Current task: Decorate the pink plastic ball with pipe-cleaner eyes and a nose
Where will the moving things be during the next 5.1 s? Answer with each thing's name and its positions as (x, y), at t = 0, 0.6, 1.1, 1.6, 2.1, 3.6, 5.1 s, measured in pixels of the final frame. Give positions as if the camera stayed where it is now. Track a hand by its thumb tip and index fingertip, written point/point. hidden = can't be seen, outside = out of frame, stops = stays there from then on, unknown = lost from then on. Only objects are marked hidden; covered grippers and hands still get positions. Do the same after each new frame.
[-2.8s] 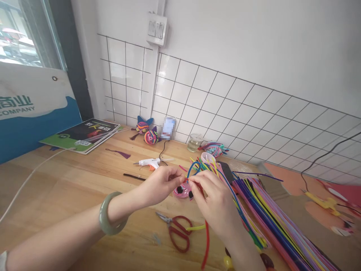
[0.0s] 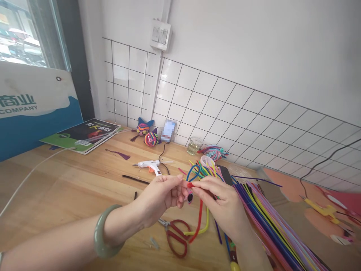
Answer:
red pipe cleaner: (190, 185) (192, 194) (191, 189) (186, 184) (190, 187) (190, 190) (188, 186)
left hand: (186, 175)/(190, 190) (197, 191)/(192, 201) (195, 187)/(190, 195) (188, 180)/(186, 187) (193, 183)/(188, 193) (189, 177)/(191, 196) (188, 182)/(189, 190)

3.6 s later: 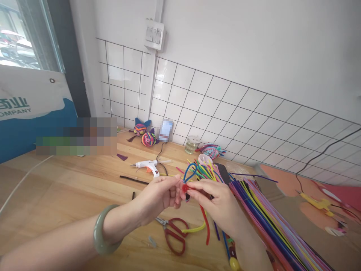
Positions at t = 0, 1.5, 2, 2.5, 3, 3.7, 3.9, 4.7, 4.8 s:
red pipe cleaner: (185, 188) (184, 184) (185, 197) (183, 188) (180, 184) (183, 187) (185, 188) (181, 188) (181, 187)
left hand: (184, 175)/(186, 194) (183, 180)/(185, 189) (191, 189)/(185, 204) (190, 183)/(184, 194) (184, 180)/(180, 192) (183, 178)/(182, 199) (183, 175)/(184, 200) (184, 182)/(181, 194) (183, 181)/(179, 192)
right hand: (190, 191)/(183, 190) (190, 189)/(181, 188) (192, 197)/(182, 200) (190, 192)/(182, 190) (186, 192)/(177, 186) (189, 191)/(183, 190) (191, 193)/(185, 192) (189, 192)/(179, 193) (187, 191)/(178, 193)

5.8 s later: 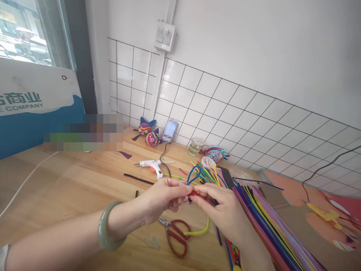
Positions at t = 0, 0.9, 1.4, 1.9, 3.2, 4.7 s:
red pipe cleaner: (192, 193) (186, 182) (185, 187) (188, 191) (186, 186) (187, 183)
left hand: (194, 184)/(182, 202) (187, 179)/(187, 189) (186, 180)/(186, 189) (184, 170)/(187, 198) (186, 177)/(187, 189) (192, 181)/(191, 192)
right hand: (193, 197)/(189, 197) (192, 191)/(183, 186) (187, 190)/(183, 184) (191, 194)/(185, 191) (187, 192)/(183, 186) (194, 191)/(185, 186)

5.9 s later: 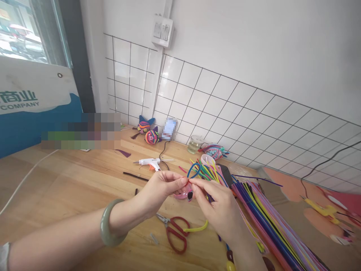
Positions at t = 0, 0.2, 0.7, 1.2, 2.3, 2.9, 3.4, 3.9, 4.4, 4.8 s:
left hand: (190, 179)/(191, 189) (189, 179)/(189, 190) (188, 180)/(188, 188) (185, 178)/(187, 185) (189, 181)/(187, 191) (184, 178)/(184, 184) (184, 180)/(185, 189) (187, 178)/(189, 189) (189, 183)/(187, 189) (187, 178)/(185, 185)
right hand: (196, 186)/(186, 182) (197, 187)/(188, 184) (193, 189)/(185, 180) (184, 187)/(181, 175) (190, 188)/(185, 183) (186, 186)/(181, 180) (183, 187)/(181, 185) (189, 191)/(186, 189) (190, 192)/(185, 185) (194, 190)/(185, 184)

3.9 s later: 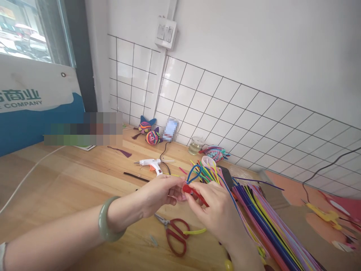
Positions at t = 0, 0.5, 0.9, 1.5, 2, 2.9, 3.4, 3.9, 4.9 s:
red pipe cleaner: (187, 189) (188, 189) (185, 183) (184, 185) (183, 178) (186, 186) (186, 188) (186, 188) (189, 198)
red-handled scissors: (175, 232) (175, 232) (175, 232) (175, 232) (178, 231) (191, 224) (188, 222) (186, 220) (211, 218)
left hand: (188, 180)/(190, 191) (191, 185)/(188, 192) (189, 180)/(186, 187) (186, 179)/(184, 184) (185, 176)/(181, 180) (189, 184)/(186, 188) (189, 184)/(186, 191) (190, 185)/(187, 191) (194, 192)/(189, 199)
right hand: (190, 193)/(187, 191) (191, 194)/(186, 187) (195, 192)/(186, 186) (183, 224)/(178, 221) (183, 238)/(174, 221) (183, 209)/(184, 190) (182, 202)/(181, 187) (183, 202)/(182, 188) (211, 215)/(209, 216)

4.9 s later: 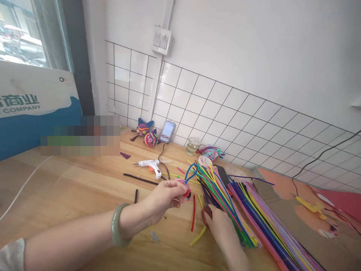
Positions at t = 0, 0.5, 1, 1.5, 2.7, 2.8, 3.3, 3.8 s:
left hand: (191, 188)/(186, 194) (194, 192)/(191, 200) (191, 190)/(188, 199) (192, 189)/(190, 200) (196, 194)/(191, 202) stops
right hand: (208, 211)/(206, 212) (192, 201)/(189, 195) (190, 202)/(185, 192) (191, 202)/(192, 197) stops

